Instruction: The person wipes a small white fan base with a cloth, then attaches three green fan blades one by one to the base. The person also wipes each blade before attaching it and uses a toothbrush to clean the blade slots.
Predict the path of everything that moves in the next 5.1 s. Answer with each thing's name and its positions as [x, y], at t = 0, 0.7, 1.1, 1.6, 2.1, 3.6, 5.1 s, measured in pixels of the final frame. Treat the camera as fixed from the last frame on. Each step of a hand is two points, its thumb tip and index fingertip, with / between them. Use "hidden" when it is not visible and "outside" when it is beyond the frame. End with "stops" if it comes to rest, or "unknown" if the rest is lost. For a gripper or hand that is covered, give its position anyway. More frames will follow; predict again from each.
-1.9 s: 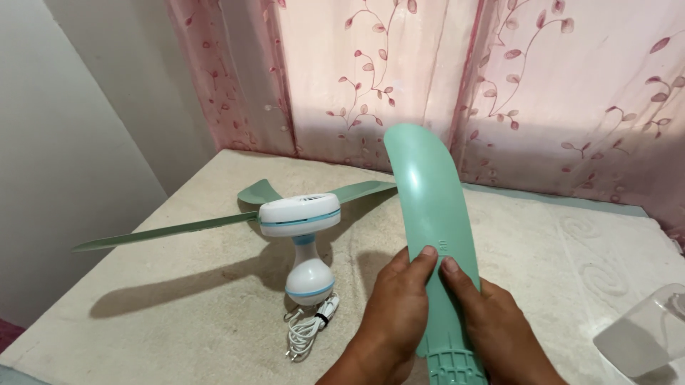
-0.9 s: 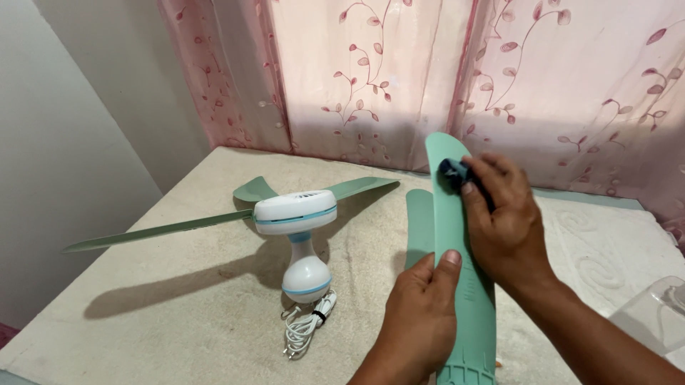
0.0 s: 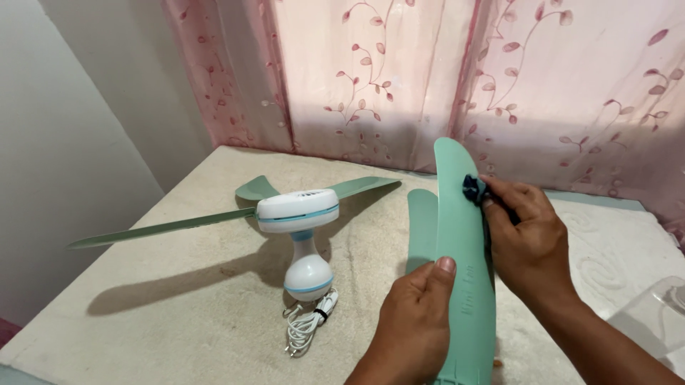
green fan blade: [464, 248] [445, 242] [448, 255] [366, 210] [362, 169] [454, 201] [384, 157]
blue striped cloth: [478, 192] [438, 253] [457, 204] [430, 293] [437, 253] [488, 329] [488, 329]
clear spray bottle: [653, 321] [653, 321] [653, 321] [653, 321] [653, 321] [653, 321] [509, 326]
left hand: [447, 258]/[465, 298] [420, 240]/[455, 270] [429, 257]/[450, 278] [348, 210]/[390, 223] [350, 182]/[394, 179] [511, 262]/[505, 260] [438, 243]/[440, 222]
right hand: [487, 203]/[480, 181] [447, 238]/[438, 213] [470, 203]/[465, 186] [436, 296]/[429, 271] [434, 240]/[416, 251] outside [480, 318]/[477, 264]

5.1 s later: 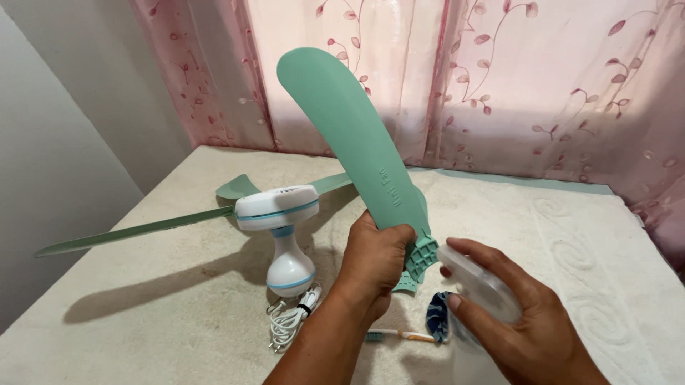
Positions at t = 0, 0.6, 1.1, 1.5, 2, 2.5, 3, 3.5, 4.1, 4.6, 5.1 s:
green fan blade: [356, 150] [356, 169] [366, 185] [363, 210] [312, 168] [302, 115] [302, 125] [297, 126] [287, 131] [275, 124] [263, 110]
clear spray bottle: [478, 310] [508, 272] [529, 258] stops
white and orange toothbrush: [412, 336] [412, 336] [412, 336] [411, 336] [411, 336] [392, 246] [373, 249] [393, 240] [390, 240] [350, 254] [351, 258]
left hand: [412, 233]/[414, 212] [406, 247]/[400, 224] [402, 258]/[401, 239] [385, 266]/[395, 250] [336, 215]/[348, 198] [335, 176]/[356, 168] [314, 168]/[357, 170] [310, 172]/[354, 172] [299, 173]/[343, 171] [288, 170]/[338, 171] [267, 154]/[319, 161]
right hand: [454, 304]/[451, 251] [507, 233]/[531, 197] [541, 223]/[592, 183] [434, 353]/[429, 329] [435, 343]/[438, 330] [415, 263]/[410, 251] [405, 283]/[392, 243] [424, 279]/[417, 243] [415, 280]/[413, 248] [390, 297]/[387, 255] [405, 289]/[403, 266]

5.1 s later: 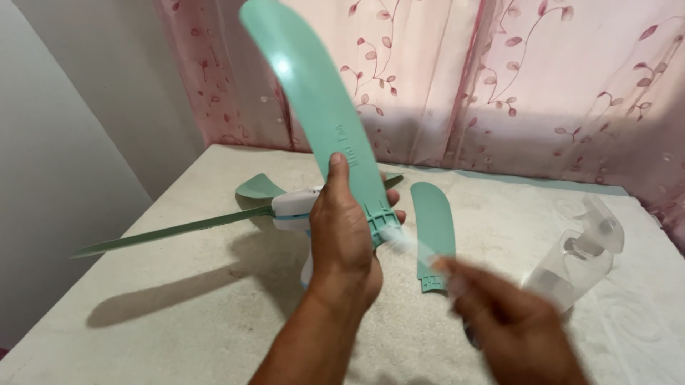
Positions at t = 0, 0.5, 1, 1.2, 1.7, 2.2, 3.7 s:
green fan blade: [323, 109] [357, 100] [312, 103] [261, 102] [242, 113] [236, 114] [272, 111]
white and orange toothbrush: [430, 258] [412, 235] [406, 245] [400, 238] [358, 249] [339, 247] [351, 272]
left hand: [330, 153]/[373, 161] [352, 151]/[391, 184] [302, 152]/[350, 177] [278, 155]/[320, 167] [267, 167]/[318, 168] [262, 166]/[315, 164] [286, 174]/[335, 186]
right hand: [454, 290]/[448, 267] [453, 250]/[444, 245] [451, 254]/[445, 251] [445, 256]/[436, 250] [394, 261]/[392, 261] [383, 263]/[380, 254] [381, 281]/[380, 283]

